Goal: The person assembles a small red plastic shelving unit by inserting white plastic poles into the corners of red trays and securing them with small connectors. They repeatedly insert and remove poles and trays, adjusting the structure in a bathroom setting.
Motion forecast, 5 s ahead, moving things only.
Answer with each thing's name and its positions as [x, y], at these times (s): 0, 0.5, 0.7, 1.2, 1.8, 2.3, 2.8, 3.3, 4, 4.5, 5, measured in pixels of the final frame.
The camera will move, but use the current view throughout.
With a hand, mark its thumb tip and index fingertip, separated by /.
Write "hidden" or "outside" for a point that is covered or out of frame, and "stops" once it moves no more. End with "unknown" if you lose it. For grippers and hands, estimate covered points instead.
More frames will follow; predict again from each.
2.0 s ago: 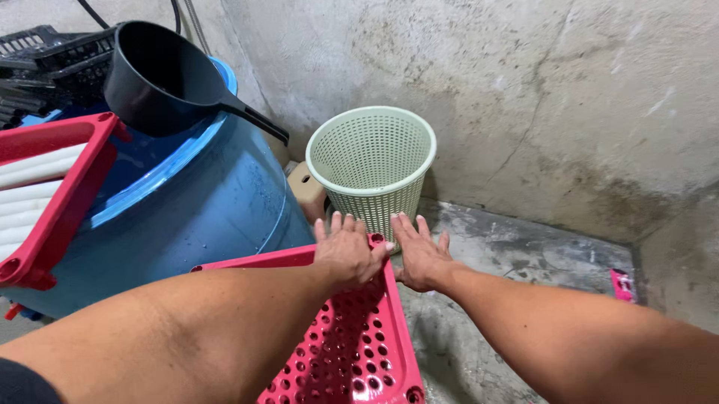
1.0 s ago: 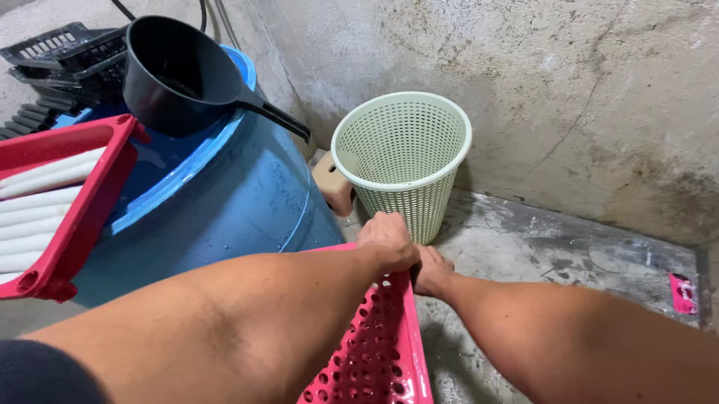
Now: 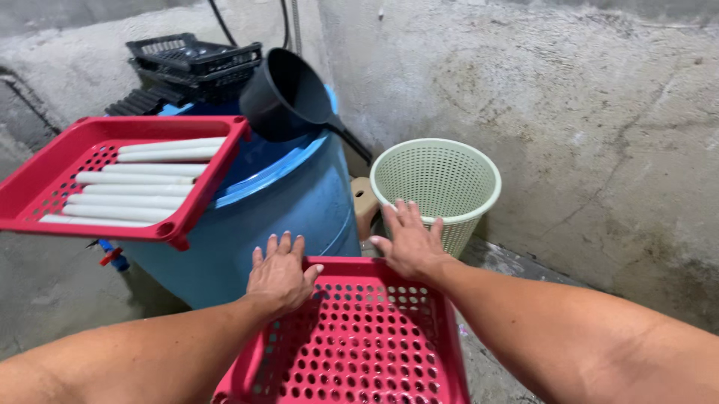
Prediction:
empty red perforated tray: [346, 337] [346, 337] [346, 337] [358, 336] [369, 342] [364, 350] [361, 355] [364, 358] [350, 349] [343, 348] [353, 360]
left hand: [318, 267]/[297, 235] [276, 289]/[258, 257] [273, 292]/[256, 261] [274, 297]/[264, 271] [282, 292]/[281, 263] [293, 290]/[294, 274] [299, 293]/[303, 281] [296, 300]/[297, 289] [281, 286]/[286, 291] [286, 302]/[289, 286] [273, 314]/[259, 258]
right hand: [375, 237]/[390, 204] [297, 264]/[315, 225] [288, 270]/[305, 233] [288, 276]/[305, 242] [298, 275]/[306, 262] [284, 284]/[301, 272] [278, 289]/[297, 277] [272, 313]/[285, 292] [260, 301]/[287, 273] [253, 293]/[272, 269] [266, 289]/[286, 258]

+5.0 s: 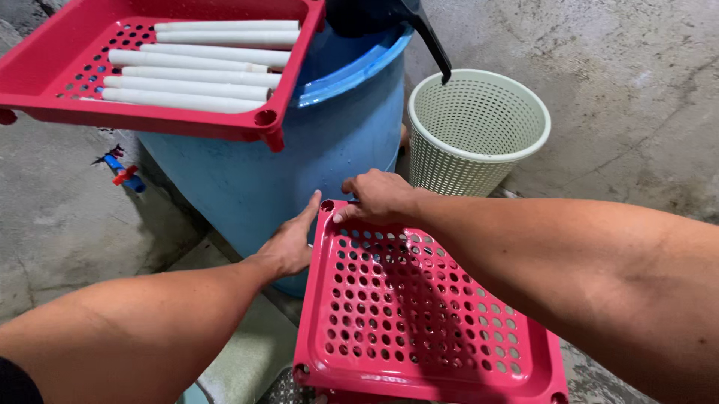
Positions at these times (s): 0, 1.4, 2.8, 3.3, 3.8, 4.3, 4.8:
empty red perforated tray: [425, 301] [440, 286] [508, 187] [484, 226] [449, 255] [355, 252] [330, 279]
left hand: [338, 251]/[315, 190] [325, 238]/[327, 237] [383, 103]/[361, 121] [361, 122]/[335, 141] [277, 156]/[266, 167] [130, 138]/[77, 37] [152, 133]/[128, 51]
right hand: [334, 223]/[348, 191] [439, 206]/[452, 163] [576, 187]/[616, 113] [618, 258]/[667, 168] [618, 276]/outside [571, 244]/[563, 182] [522, 271]/[524, 227]

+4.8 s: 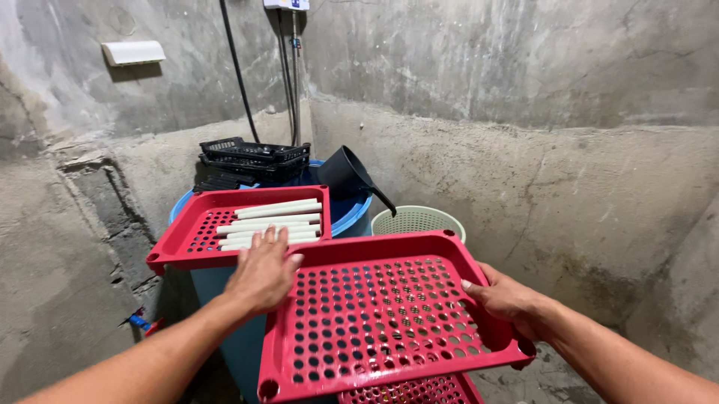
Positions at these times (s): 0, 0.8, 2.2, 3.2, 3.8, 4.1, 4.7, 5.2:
empty red perforated tray: [382, 314] [375, 323] [370, 332] [300, 296] [298, 289] [301, 293] [293, 290] [285, 290]
red tray of white poles: [245, 224] [250, 225] [247, 228] [249, 212] [267, 223] [271, 231] stops
left hand: [299, 256]/[282, 226] [249, 256]/[267, 246] [252, 257]/[258, 249] [246, 252]/[254, 239] [248, 265]/[258, 258] [253, 272]/[261, 266] [248, 267]/[256, 262] [247, 281]/[245, 266]
right hand: [461, 278]/[459, 265] [451, 300]/[451, 293] [439, 298]/[439, 287] [382, 251]/[370, 266] [353, 240]/[343, 247] [352, 232]/[339, 243] [335, 223]/[320, 234] [324, 222]/[313, 227]

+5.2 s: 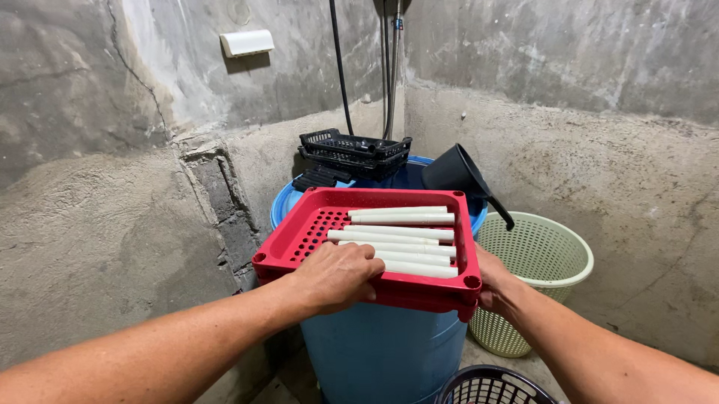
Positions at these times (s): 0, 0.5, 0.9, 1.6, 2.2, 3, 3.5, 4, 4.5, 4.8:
empty red perforated tray: [388, 300] [381, 293] [378, 292] [357, 277] stops
red tray of white poles: [374, 236] [372, 235] [369, 233] [359, 228] stops
left hand: [368, 298]/[367, 279] [359, 287]/[369, 274] [367, 305]/[373, 264] outside/[519, 340] outside outside outside outside outside outside
right hand: [454, 234]/[435, 236] [451, 228]/[423, 247] [476, 222]/[440, 248] [619, 304]/[588, 336] outside outside outside outside outside outside

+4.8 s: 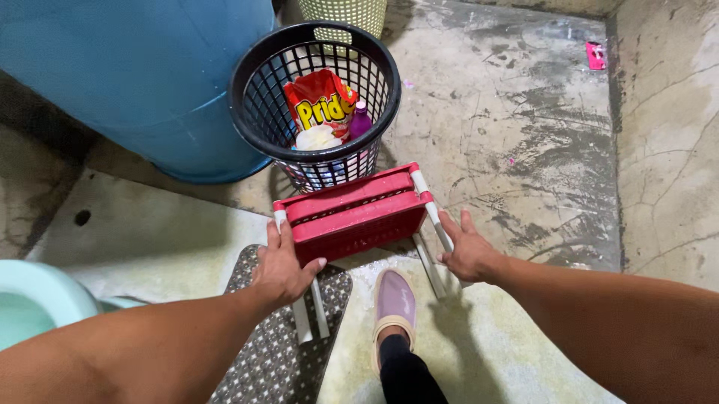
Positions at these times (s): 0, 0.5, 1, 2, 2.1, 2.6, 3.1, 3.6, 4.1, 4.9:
red shelf base with white poles: [355, 218] [358, 212] [366, 221] [365, 298] [361, 275] [356, 150] [344, 102] [316, 81] [297, 50] [285, 21]
white plastic pole: [428, 266] [429, 258] [439, 270] [473, 327] [479, 312] [501, 229] [493, 174] [474, 142] [464, 104] [426, 117]
left hand: [322, 263]/[280, 218] [324, 288]/[292, 241] [306, 278]/[296, 246] [259, 278]/[257, 258] [248, 253]/[249, 241] [213, 123]/[220, 123] [202, 72]/[216, 81] [198, 15]/[200, 34] outside [295, 24]/outside
right hand: [440, 258]/[444, 210] [445, 250]/[435, 207] [466, 251]/[451, 212] [510, 246]/[493, 226] [517, 219]/[497, 204] [501, 36]/[498, 53] outside outside outside [420, 93]/[425, 77]

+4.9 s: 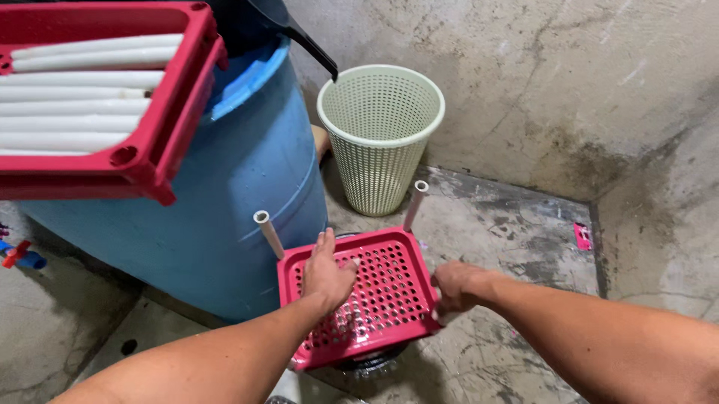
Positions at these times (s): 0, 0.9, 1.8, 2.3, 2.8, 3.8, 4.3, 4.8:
red shelf base with white poles: [357, 296] [379, 295] [381, 295] [384, 300] [383, 295] [363, 301] [363, 301] hidden
white plastic pole: [440, 309] [473, 307] [469, 311] [470, 314] [469, 309] [390, 114] outside [91, 28]
left hand: [354, 260]/[324, 227] [414, 315]/[392, 267] [426, 336]/[407, 283] [424, 335]/[405, 279] [419, 329]/[400, 274] [346, 141]/[342, 124] [196, 17]/[201, 2] [57, 54]/[67, 29]
right hand: [440, 319]/[443, 296] [459, 298]/[485, 296] [478, 302]/[466, 300] [488, 303]/[479, 303] [480, 302]/[474, 298] [431, 109]/[436, 91] [312, 3]/outside [127, 25]/[158, 34]

